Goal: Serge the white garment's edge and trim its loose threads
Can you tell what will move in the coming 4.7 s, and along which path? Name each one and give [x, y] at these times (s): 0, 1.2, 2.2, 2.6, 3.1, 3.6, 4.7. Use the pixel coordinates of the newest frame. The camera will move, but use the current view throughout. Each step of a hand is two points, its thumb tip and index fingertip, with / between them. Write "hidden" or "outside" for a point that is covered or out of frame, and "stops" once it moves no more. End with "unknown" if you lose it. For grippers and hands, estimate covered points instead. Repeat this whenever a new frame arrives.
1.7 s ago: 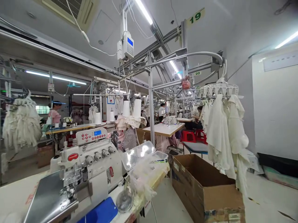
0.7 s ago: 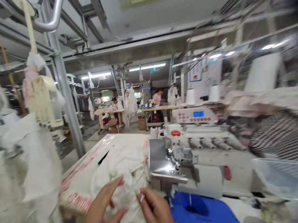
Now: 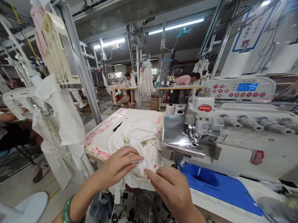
white garment: [135, 147] [134, 147] [146, 157] [145, 154] [142, 147] [144, 145] [145, 152]
left hand: [134, 164]/[145, 160] [128, 160]/[137, 158] [191, 137]/[188, 134] [190, 142]/[200, 144] [189, 140]/[197, 137] [159, 146]/[158, 145] [166, 147]/[160, 144]
right hand: [153, 174]/[145, 172] [157, 169]/[149, 165] [196, 162]/[196, 144] [198, 159]/[198, 145] [205, 155]/[202, 156] [200, 156]/[194, 161] [208, 159]/[202, 163]

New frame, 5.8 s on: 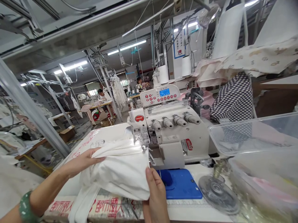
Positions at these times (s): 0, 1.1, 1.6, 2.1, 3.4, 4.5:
left hand: [107, 156]/[112, 152] [106, 154]/[112, 142] [110, 168]/[111, 167] [107, 148]/[107, 149] [105, 145]/[108, 147] [103, 156]/[104, 162]
right hand: [147, 166]/[145, 176] [150, 168]/[145, 173] [144, 167]/[144, 171] [146, 166]/[145, 168] [145, 169]/[145, 176] [145, 167]/[143, 170]

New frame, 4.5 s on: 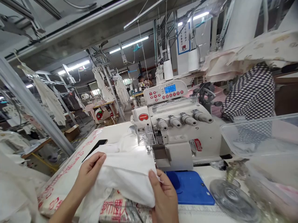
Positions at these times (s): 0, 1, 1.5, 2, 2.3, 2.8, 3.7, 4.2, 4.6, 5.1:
white garment: [121, 170] [117, 166] [119, 162] [119, 164] [119, 165] [122, 164] [114, 172] [115, 169] [121, 167] [118, 171]
left hand: [106, 157]/[106, 162] [102, 139]/[105, 140] [107, 134]/[107, 131] [100, 158]/[102, 154] [100, 155]/[102, 157] [107, 160]/[106, 157] [98, 146]/[98, 146] [98, 149]/[99, 151] [108, 168]/[109, 171] [108, 162]/[108, 160]
right hand: [150, 169]/[148, 172] [149, 166]/[148, 175] [150, 166]/[148, 173] [148, 170]/[146, 172] [148, 171]/[145, 176] [149, 167]/[147, 167] [148, 167]/[162, 153] [152, 170]/[150, 178] [149, 173]/[148, 174] [152, 167]/[153, 177]

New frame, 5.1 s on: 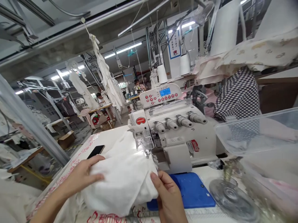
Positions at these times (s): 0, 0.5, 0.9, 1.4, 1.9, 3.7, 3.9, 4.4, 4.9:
white garment: [117, 178] [113, 175] [118, 174] [112, 174] [111, 179] [124, 171] [122, 173] [117, 172] [117, 175]
left hand: [106, 170]/[106, 168] [102, 149]/[102, 152] [94, 186]/[101, 182] [97, 148]/[98, 146] unknown
right hand: [152, 172]/[154, 182] [150, 179]/[148, 185] [150, 177]/[151, 181] [153, 174]/[154, 184] [146, 178]/[144, 169] unknown

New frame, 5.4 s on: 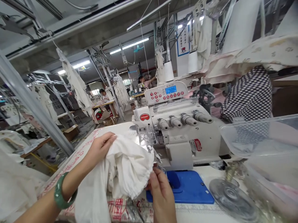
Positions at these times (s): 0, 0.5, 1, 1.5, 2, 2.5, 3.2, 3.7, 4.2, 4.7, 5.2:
white garment: [119, 168] [118, 172] [123, 166] [128, 169] [127, 166] [115, 162] [124, 166] [127, 164] [126, 169] [125, 163] [128, 166]
left hand: [116, 136]/[115, 142] [111, 141]/[109, 147] [117, 125]/[114, 130] [124, 156]/[124, 158] [122, 141]/[120, 134] [92, 140]/[94, 132] [122, 143]/[121, 145] [126, 142]/[124, 140] [118, 150]/[121, 150] [123, 133]/[121, 135] [115, 153]/[118, 155]
right hand: [151, 171]/[147, 172] [143, 172]/[144, 166] [151, 169]/[150, 171] [155, 166]/[153, 172] [154, 165]/[152, 173] [147, 167]/[145, 169] [150, 166]/[146, 169] [149, 168]/[146, 171] [150, 169]/[151, 180] [152, 167]/[150, 174] [151, 169]/[149, 174]

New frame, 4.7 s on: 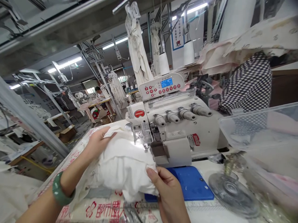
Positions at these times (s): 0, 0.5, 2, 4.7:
white garment: [120, 165] [123, 168] [112, 167] hidden
left hand: [117, 133]/[116, 134] [109, 155]/[113, 156] [140, 166]/[147, 160] unknown
right hand: [148, 168]/[147, 175] [147, 171]/[146, 176] [146, 170]/[144, 177] [126, 200]/[131, 214]

